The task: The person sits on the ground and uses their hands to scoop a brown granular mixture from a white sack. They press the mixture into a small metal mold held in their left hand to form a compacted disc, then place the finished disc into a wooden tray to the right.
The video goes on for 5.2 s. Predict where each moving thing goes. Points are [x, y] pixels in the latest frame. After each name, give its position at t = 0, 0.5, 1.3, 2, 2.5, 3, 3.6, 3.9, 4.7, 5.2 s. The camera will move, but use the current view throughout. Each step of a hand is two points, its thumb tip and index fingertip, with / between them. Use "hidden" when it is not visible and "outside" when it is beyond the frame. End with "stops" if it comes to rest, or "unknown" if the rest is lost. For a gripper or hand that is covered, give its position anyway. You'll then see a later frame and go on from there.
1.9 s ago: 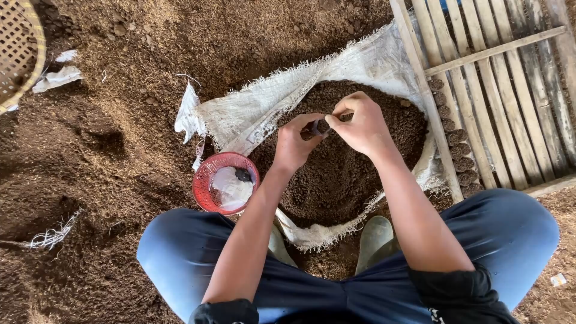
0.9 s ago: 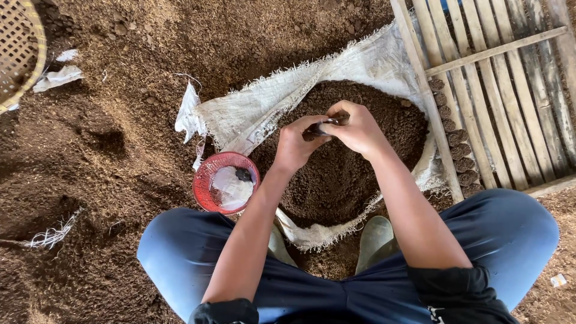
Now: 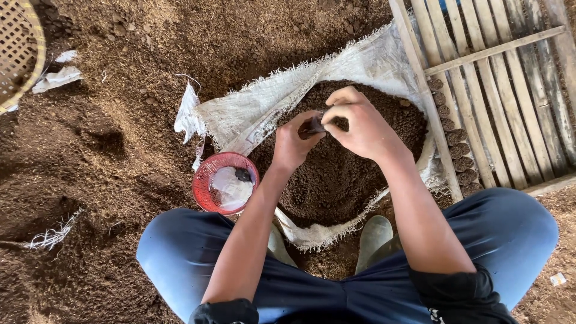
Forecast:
left hand: [323, 131]/[316, 110] [322, 134]/[322, 114] [317, 132]/[315, 115] [320, 131]/[316, 114] [318, 133]/[316, 115] [314, 130]/[310, 112] [312, 129]/[308, 110] [317, 129]/[312, 109] [316, 127]/[311, 109] [313, 125]/[309, 109]
right hand: [328, 128]/[326, 124] [325, 134]/[328, 119] [323, 130]/[322, 126] [334, 116]/[338, 118] [334, 94]/[336, 97] [319, 142]/[320, 133] [297, 154]/[300, 158] [337, 89]/[330, 104] [322, 115]/[325, 114] [309, 124]/[314, 117]

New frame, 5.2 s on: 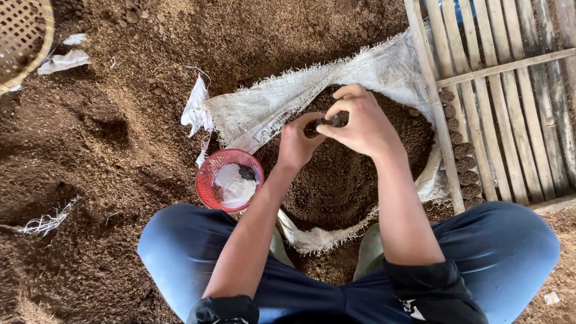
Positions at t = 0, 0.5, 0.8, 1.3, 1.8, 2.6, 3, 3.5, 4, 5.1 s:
small clear plastic soil sleeve: [320, 125] [321, 123] [322, 123] [323, 124] [331, 130] stops
left hand: [325, 128]/[322, 111] [324, 129]/[320, 113] [327, 132]/[322, 116] [327, 132]/[324, 116] [332, 139]/[329, 121] [335, 142]/[333, 121] stops
right hand: [323, 127]/[329, 120] [345, 107]/[342, 110] [315, 162]/[328, 150] [337, 131]/[329, 150] [391, 71]/[373, 89] [372, 71]/[354, 81] [388, 71]/[366, 94] [384, 72]/[364, 96] [382, 72]/[362, 91] [388, 69]/[368, 99]

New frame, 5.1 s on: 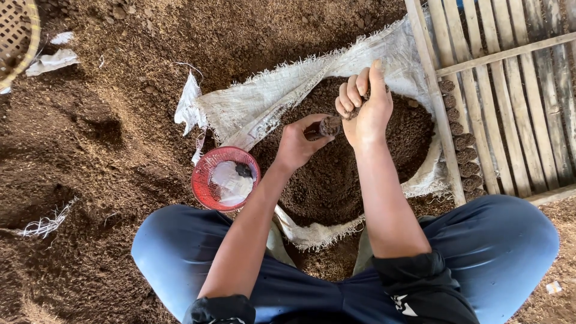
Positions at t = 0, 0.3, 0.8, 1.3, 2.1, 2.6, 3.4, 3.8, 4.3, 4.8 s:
right hand: [382, 62]/[363, 94] [375, 66]/[366, 92] [376, 64]/[365, 91] [377, 62]/[367, 90] [325, 114]/[331, 118] [323, 115]/[329, 118] [320, 116]/[329, 120] [316, 124]/[332, 120] [318, 115]/[328, 122] [316, 125]/[329, 118]

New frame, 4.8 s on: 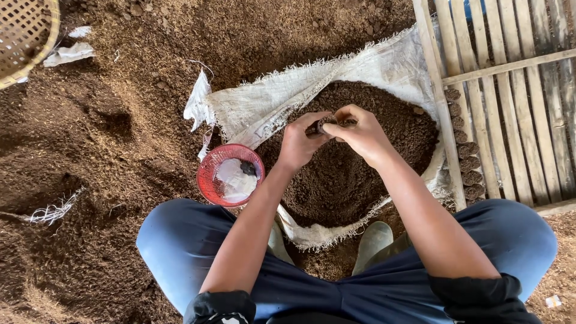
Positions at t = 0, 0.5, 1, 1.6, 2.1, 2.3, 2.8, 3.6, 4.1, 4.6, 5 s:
left hand: [331, 132]/[327, 110] [332, 133]/[328, 111] [328, 129]/[325, 108] [331, 131]/[326, 109] [330, 131]/[326, 108] [329, 131]/[325, 109] [338, 138]/[336, 113] [339, 142]/[335, 118] [337, 141]/[333, 117] [332, 136]/[329, 113] [330, 130]/[322, 107]
right hand: [321, 126]/[335, 120] [329, 113]/[333, 121] [330, 131]/[331, 121] [346, 117]/[340, 116] [305, 174]/[311, 167] [314, 151]/[316, 163] [398, 69]/[375, 88] [388, 69]/[369, 91] [394, 68]/[373, 89] [343, 87]/[341, 85] [329, 122]/[334, 103]

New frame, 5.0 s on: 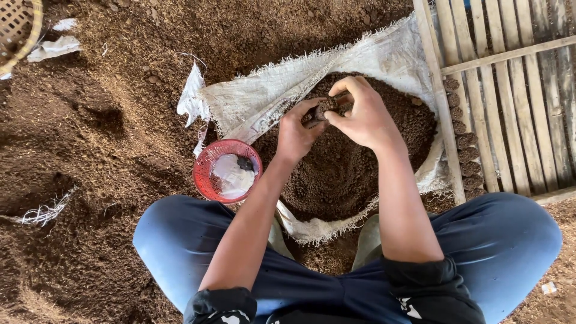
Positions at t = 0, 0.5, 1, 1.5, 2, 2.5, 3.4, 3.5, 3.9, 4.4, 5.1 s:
right hand: [329, 115]/[333, 94] [325, 112]/[331, 99] [324, 102]/[328, 99] [322, 104]/[328, 96] [314, 116]/[325, 97] [316, 114]/[323, 94] [317, 112]/[322, 94] [319, 103]/[323, 95] [312, 111]/[320, 97] [318, 101]/[320, 95] [324, 132]/[326, 100]

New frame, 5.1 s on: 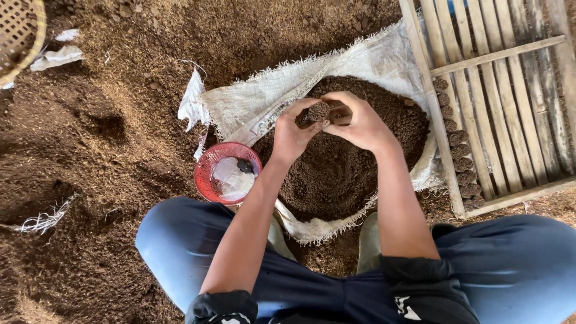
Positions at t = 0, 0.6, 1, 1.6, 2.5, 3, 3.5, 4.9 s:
small clear plastic soil sleeve: [319, 113] [341, 104] [402, 94] [473, 115] [466, 119] hidden hidden [451, 138]
left hand: [320, 123]/[318, 99] [342, 125]/[328, 88] [334, 122]/[333, 102] [332, 138]/[334, 124] [337, 137]/[340, 128] [337, 139]/[339, 130] [337, 137]/[340, 130] [235, 178]/[235, 166]
right hand: [323, 129]/[324, 99] [325, 117]/[336, 94] [377, 104]/[390, 91] [449, 124]/[463, 117] [447, 132]/[454, 121] [468, 108]/[454, 110] [460, 103]/[455, 113] [319, 159]/[316, 156]

